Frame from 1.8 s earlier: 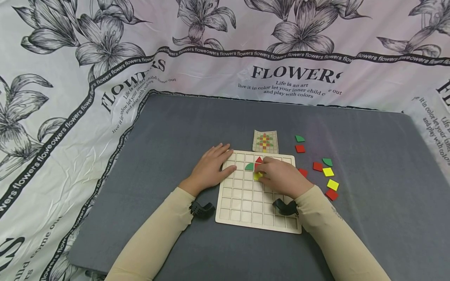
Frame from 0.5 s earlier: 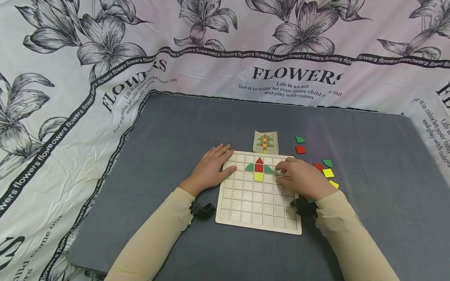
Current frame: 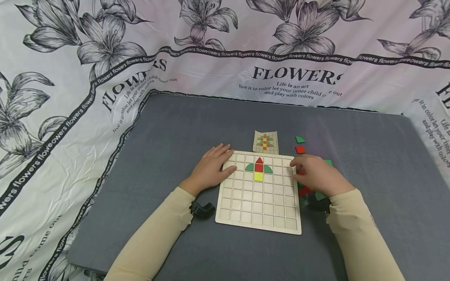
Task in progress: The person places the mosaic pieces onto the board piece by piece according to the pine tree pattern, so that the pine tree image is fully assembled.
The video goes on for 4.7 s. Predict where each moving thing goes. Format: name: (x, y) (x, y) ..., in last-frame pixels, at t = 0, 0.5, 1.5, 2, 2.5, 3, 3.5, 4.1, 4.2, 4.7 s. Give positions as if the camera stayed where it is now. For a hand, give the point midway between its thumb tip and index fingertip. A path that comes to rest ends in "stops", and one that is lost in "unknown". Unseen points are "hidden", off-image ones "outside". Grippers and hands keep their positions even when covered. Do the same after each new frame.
red square tile: (302, 173) (302, 173) (302, 173) (301, 170) (292, 171) (283, 172) (275, 174) (270, 176) stops
right hand: (293, 172) (303, 172) (306, 175) (304, 170) (297, 170) (289, 172) (280, 174) (275, 175) stops

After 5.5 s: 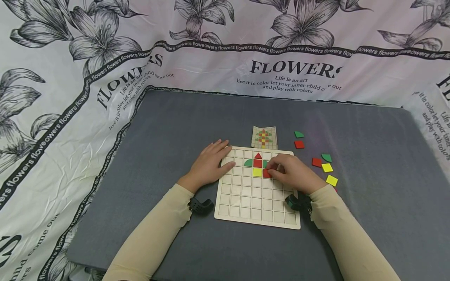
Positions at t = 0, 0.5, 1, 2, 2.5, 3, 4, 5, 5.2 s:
red square tile: (317, 162) (317, 162) (317, 162) hidden hidden (317, 162) (315, 162) (307, 160) (304, 159)
right hand: (270, 173) (270, 173) (275, 170) (300, 160) (312, 159) (318, 162) (315, 163) (310, 163) (306, 162)

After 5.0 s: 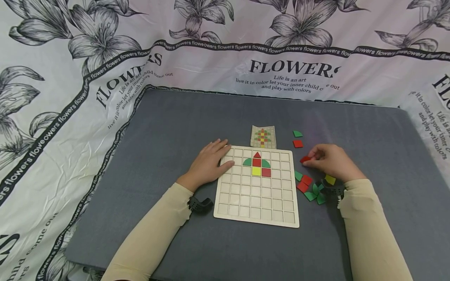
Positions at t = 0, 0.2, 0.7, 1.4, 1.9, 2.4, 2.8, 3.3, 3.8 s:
red square tile: (306, 159) (302, 158) (295, 157) (272, 156) (258, 157) (251, 164) (248, 167) stops
right hand: (308, 162) (305, 161) (298, 159) (277, 157) (263, 159) (256, 164) (253, 167) stops

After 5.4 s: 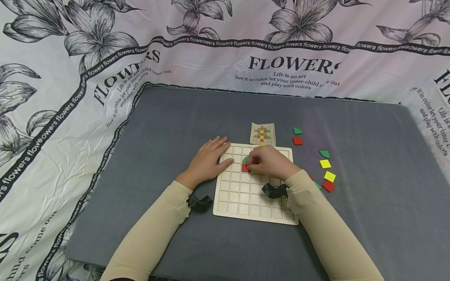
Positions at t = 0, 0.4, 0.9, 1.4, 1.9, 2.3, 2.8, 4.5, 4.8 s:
right hand: (251, 169) (254, 166) (265, 157) (282, 147) (299, 143) (314, 141) (325, 148) (330, 148) (324, 152)

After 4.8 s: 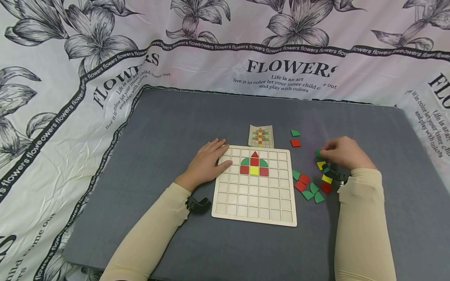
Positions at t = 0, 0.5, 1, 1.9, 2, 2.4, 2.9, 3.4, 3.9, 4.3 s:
green quarter-circle tile: (319, 154) (306, 156) (292, 160) (275, 169) (275, 170) stops
right hand: (322, 154) (310, 155) (296, 160) (279, 168) stops

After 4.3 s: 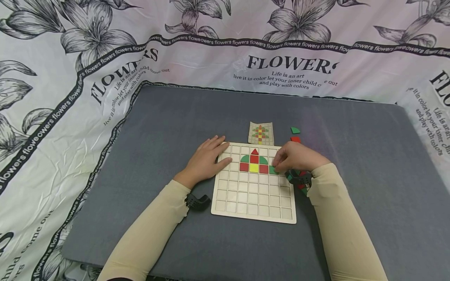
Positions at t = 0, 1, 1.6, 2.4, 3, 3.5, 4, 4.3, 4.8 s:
green quarter-circle tile: (295, 130) (295, 135) (291, 135) (289, 141) (287, 143) (283, 144) (267, 145) (255, 149) (241, 160)
red square tile: (295, 140) (295, 140) (297, 140) hidden hidden hidden hidden hidden (297, 150)
right hand: (278, 169) (294, 135) (294, 138) (291, 141) (290, 141) (285, 144) (269, 146) (261, 150) (246, 160)

